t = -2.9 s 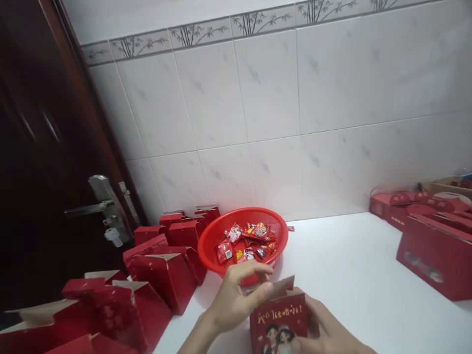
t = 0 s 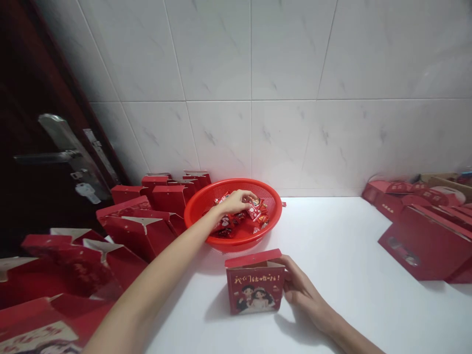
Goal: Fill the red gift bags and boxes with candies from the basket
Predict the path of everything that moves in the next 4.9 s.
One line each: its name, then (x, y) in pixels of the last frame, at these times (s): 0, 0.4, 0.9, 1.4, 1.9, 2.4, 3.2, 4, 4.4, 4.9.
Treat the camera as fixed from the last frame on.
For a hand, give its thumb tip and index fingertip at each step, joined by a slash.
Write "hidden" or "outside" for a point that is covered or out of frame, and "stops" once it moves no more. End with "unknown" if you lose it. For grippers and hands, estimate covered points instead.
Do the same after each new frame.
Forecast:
bunch of red wrapped candies: (251, 202) (298, 238) (294, 252) (290, 258) (291, 260) (291, 257) (299, 250) (293, 254) (295, 251) (300, 248)
left hand: (250, 206)/(258, 201) (293, 228)/(300, 223) (274, 205)/(279, 207) (258, 227)/(264, 223) (256, 223)/(256, 223) (260, 199)/(256, 205) (265, 201)/(267, 204) (239, 223)/(235, 218) (254, 207)/(241, 204) (299, 230)/(304, 229)
right hand: (282, 292)/(269, 260) (297, 257)/(292, 242) (293, 255)/(288, 253) (285, 259)/(284, 263) (284, 259)/(283, 265) (287, 257)/(288, 258) (303, 252)/(299, 250) (294, 256)/(286, 249) (296, 256)/(290, 249) (302, 250)/(295, 239)

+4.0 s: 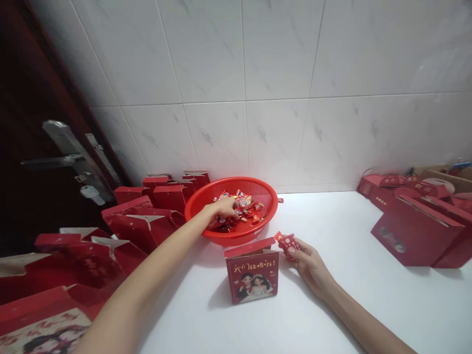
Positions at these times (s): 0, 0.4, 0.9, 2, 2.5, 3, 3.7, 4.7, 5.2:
left hand: (238, 219)/(233, 215) (250, 203)/(238, 201) (293, 222)/(297, 222) (226, 237)/(232, 225) (231, 212)/(234, 208) unknown
right hand: (287, 247)/(281, 241) (289, 246)/(285, 241) (295, 241)/(290, 232) (294, 244)/(286, 234) (294, 245)/(286, 235) (293, 245)/(284, 235) (293, 247)/(285, 237) (291, 247)/(282, 237) (290, 248)/(281, 236)

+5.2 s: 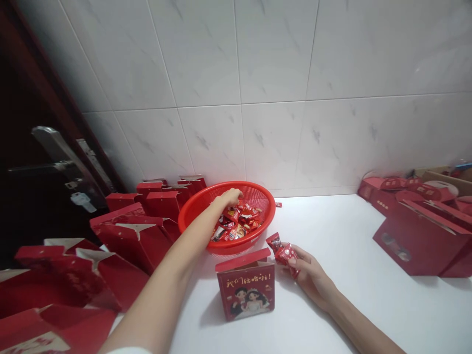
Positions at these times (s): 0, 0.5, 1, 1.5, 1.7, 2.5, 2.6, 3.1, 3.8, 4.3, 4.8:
bunch of red wrapped candies: (283, 253) (284, 252) (284, 251) (286, 253) (286, 253) (287, 251) (289, 248) (278, 211) (243, 206) (240, 206) (248, 208)
right hand: (288, 258)/(278, 245) (289, 258)/(279, 245) (289, 259)/(280, 245) (291, 258)/(282, 245) (291, 259)/(282, 245) (293, 259)/(284, 242) (295, 256)/(286, 239) (280, 216)/(274, 207) (243, 213)/(239, 200) (239, 214)/(236, 202) (240, 200)/(244, 189)

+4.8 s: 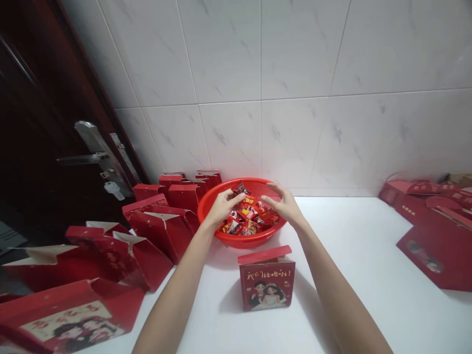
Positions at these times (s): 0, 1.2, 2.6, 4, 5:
red gift box with cartoon bride and groom: (267, 282) (267, 282) (267, 282) hidden (259, 288)
bunch of red wrapped candies: (265, 205) (272, 194) (281, 177) (289, 199) (265, 246)
left hand: (250, 194)/(248, 195) (250, 210)/(250, 204) (242, 233)/(244, 238) unknown
right hand: (259, 196)/(261, 185) (267, 191)/(272, 187) (284, 179)/(288, 171) (298, 206)/(297, 192) (280, 253)/(273, 253)

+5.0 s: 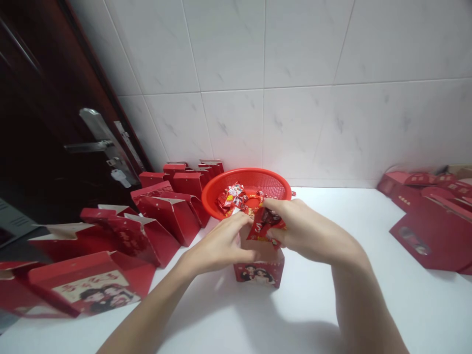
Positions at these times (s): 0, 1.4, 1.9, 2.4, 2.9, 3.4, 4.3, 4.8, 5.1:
red gift box with cartoon bride and groom: (259, 264) (261, 262) (262, 264) (258, 261) (258, 268) (261, 276) (267, 286) (269, 294) (271, 296)
bunch of red wrapped candies: (265, 224) (263, 239) (264, 248) hidden hidden hidden hidden hidden hidden
left hand: (260, 252)/(257, 239) (262, 263)/(264, 250) (259, 264)/(265, 248) (261, 246)/(264, 236) (257, 245)/(265, 235) (257, 237)/(273, 217) (257, 239)/(263, 239) (261, 235)/(268, 232) (263, 236)/(261, 243)
right hand: (279, 231)/(272, 230) (267, 240)/(265, 242) (276, 253)/(264, 253) (276, 233)/(268, 227) (276, 236)/(267, 212) (279, 241)/(273, 237) (283, 244)/(279, 239) (287, 241)/(286, 243) (287, 243)/(285, 246)

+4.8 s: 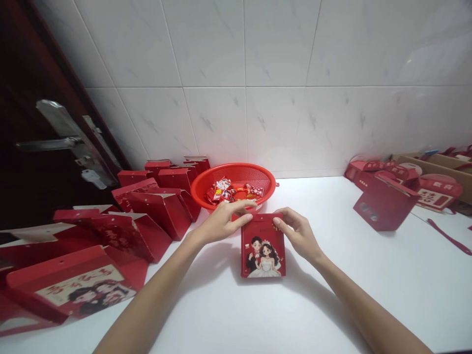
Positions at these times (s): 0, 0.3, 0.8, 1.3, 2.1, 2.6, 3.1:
red gift box with cartoon bride and groom: (263, 246) (262, 248) (359, 200) (381, 207) stops
red gift box with cream couple portrait: (74, 285) (74, 285) (74, 285) (74, 285) (74, 285) (82, 293) hidden
left hand: (252, 216)/(258, 214) (253, 217)/(252, 225) (256, 218)/(261, 209) (253, 218)/(259, 216) (244, 242)/(251, 240) (65, 258)/(73, 263) unknown
right hand: (274, 217)/(273, 221) (274, 219)/(272, 224) (373, 190)/(370, 190) (354, 193)/(356, 187) (348, 211)/(347, 208) (344, 204)/(342, 202) (310, 206)/(308, 205)

